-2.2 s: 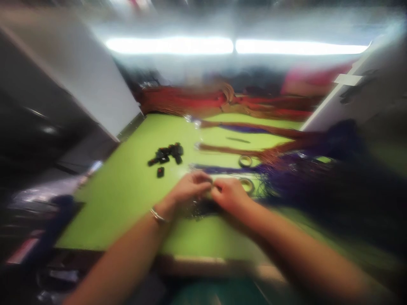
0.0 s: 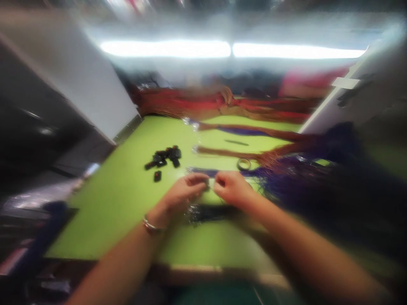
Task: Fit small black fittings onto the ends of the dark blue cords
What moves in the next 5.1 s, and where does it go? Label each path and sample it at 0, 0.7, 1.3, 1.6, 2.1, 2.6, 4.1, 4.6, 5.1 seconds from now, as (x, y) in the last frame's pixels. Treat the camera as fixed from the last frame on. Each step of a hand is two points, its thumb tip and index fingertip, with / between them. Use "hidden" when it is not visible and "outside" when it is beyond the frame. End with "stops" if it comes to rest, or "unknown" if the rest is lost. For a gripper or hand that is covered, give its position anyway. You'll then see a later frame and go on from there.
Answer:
brown cord: hidden hidden hidden (203, 151) (212, 141) (218, 175) stops
right hand: (216, 185)/(219, 190) (217, 186)/(216, 191) (219, 172)/(216, 175) (206, 156)/(203, 157) (213, 143)/(212, 146) (217, 178)/(216, 184) (220, 181)/(218, 185) (221, 181)/(220, 185) (219, 181)/(216, 185)

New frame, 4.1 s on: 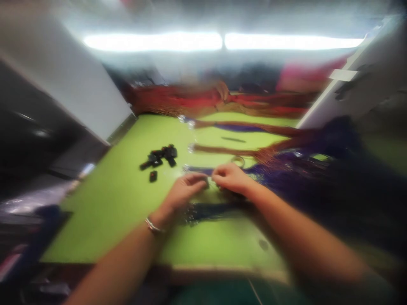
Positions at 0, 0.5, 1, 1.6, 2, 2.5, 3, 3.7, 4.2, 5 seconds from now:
small black fitting: (206, 184) (205, 183) (205, 183) (208, 184) (209, 183) (319, 146) hidden hidden hidden hidden
small black fitting: (153, 176) (153, 176) (153, 176) (153, 176) (153, 176) (153, 176) (150, 173) (145, 169) (158, 173) (192, 180)
dark blue cord: hidden hidden hidden hidden hidden hidden hidden (203, 199) (200, 191) (206, 178)
left hand: (207, 183)/(207, 177) (207, 184)/(207, 177) (207, 182)/(208, 177) (210, 187)/(212, 180) (208, 185)/(209, 179) (214, 206)/(220, 195) (177, 163)/(181, 163) (158, 171)/(152, 173) (165, 167)/(168, 161) (193, 183)/(195, 174)
right hand: (216, 179)/(214, 184) (217, 179)/(216, 184) (215, 180)/(212, 183) (213, 183)/(213, 187) (214, 180)/(215, 186) (313, 151)/(306, 150) (304, 167)/(294, 159) (204, 198)/(202, 202) (203, 194)/(198, 195) (206, 180)/(205, 185)

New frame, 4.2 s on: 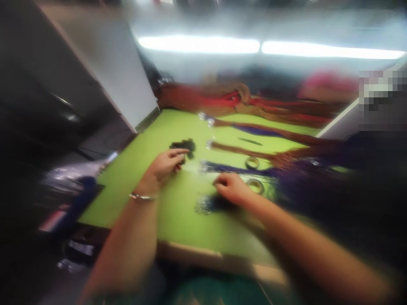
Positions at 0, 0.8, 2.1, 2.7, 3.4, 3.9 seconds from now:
small black fitting: (181, 162) (212, 172) (215, 172) (217, 173) (217, 174) (221, 177)
dark blue cord: (216, 184) (224, 172) (224, 174) (225, 174) (226, 173) (226, 179)
left hand: (188, 157)/(189, 152) (213, 174)/(215, 167) (214, 173)/(218, 167) (215, 174)/(220, 165) (217, 175)/(220, 168) (220, 180)/(221, 173)
right hand: (219, 187)/(214, 188) (224, 175)/(222, 179) (224, 176)/(223, 181) (224, 176)/(224, 181) (227, 177)/(225, 182) (224, 180)/(226, 186)

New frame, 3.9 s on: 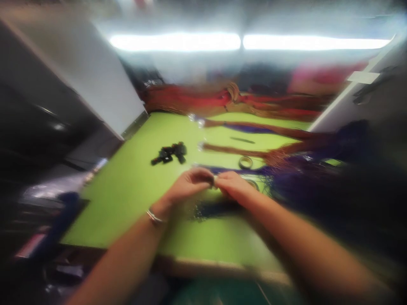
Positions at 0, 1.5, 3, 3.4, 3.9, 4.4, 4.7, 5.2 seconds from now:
small black fitting: (211, 181) (211, 183) (207, 186) (204, 177) (207, 178) (210, 179) stops
dark blue cord: (218, 183) (217, 183) (222, 193) hidden hidden hidden hidden hidden
blue cord: hidden hidden (207, 162) (216, 173) (217, 175) (219, 179) (220, 179) (217, 176)
left hand: (210, 184)/(212, 177) (210, 186)/(212, 179) (206, 192)/(210, 184) (205, 179)/(207, 170) (206, 180)/(207, 171) (209, 181)/(211, 175) (210, 184)/(214, 177) (210, 180)/(210, 171)
right hand: (216, 184)/(218, 190) (216, 185)/(219, 191) (209, 163)/(205, 166) (217, 174)/(217, 181) (218, 178)/(218, 186) (220, 180)/(221, 184) (219, 180)/(223, 185) (219, 178)/(217, 184)

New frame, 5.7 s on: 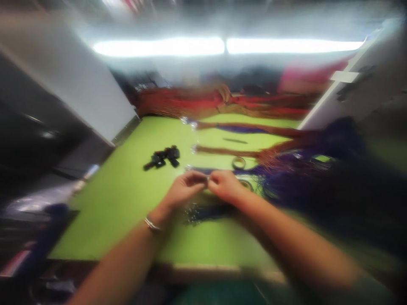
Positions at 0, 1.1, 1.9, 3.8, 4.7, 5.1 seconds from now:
small black fitting: hidden hidden hidden hidden (175, 164) (203, 183)
blue cord: (211, 181) (219, 187) hidden hidden hidden hidden
left hand: (206, 186)/(207, 179) (202, 182)/(203, 174) (206, 185)/(206, 176) (166, 161)/(168, 160) (181, 166)/(182, 160) (203, 183)/(205, 175)
right hand: (211, 183)/(212, 189) (215, 168)/(212, 173) (215, 177)/(216, 182) unknown

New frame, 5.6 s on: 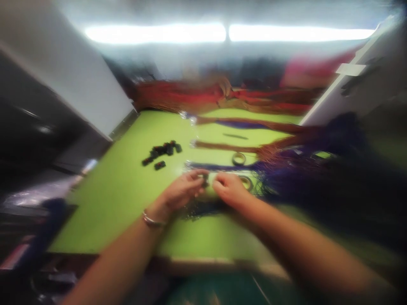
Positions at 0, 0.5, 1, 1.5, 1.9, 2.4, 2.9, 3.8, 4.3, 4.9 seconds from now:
small black fitting: (205, 181) (210, 182) (210, 183) (207, 195) (205, 198) (203, 181) (206, 179) stops
dark blue cord: (216, 180) (217, 182) (217, 184) (221, 197) (218, 206) (220, 193) hidden hidden hidden hidden
blue cord: hidden hidden hidden hidden (208, 166) (203, 161) (216, 175) stops
left hand: (206, 182)/(209, 173) (210, 186)/(211, 177) (212, 187)/(211, 180) (205, 204)/(211, 199) (205, 208)/(211, 202) (209, 188)/(211, 180) (207, 182)/(207, 173) (209, 183)/(208, 175) (211, 186)/(210, 179) (209, 183)/(208, 176)
right hand: (216, 183)/(220, 189) (216, 184)/(218, 190) (218, 187)/(218, 192) (215, 174)/(211, 177) (208, 164)/(208, 167) (203, 164)/(200, 168) (217, 179)/(219, 186) (216, 180)/(219, 184) (217, 183)/(216, 188) (217, 180)/(220, 185)

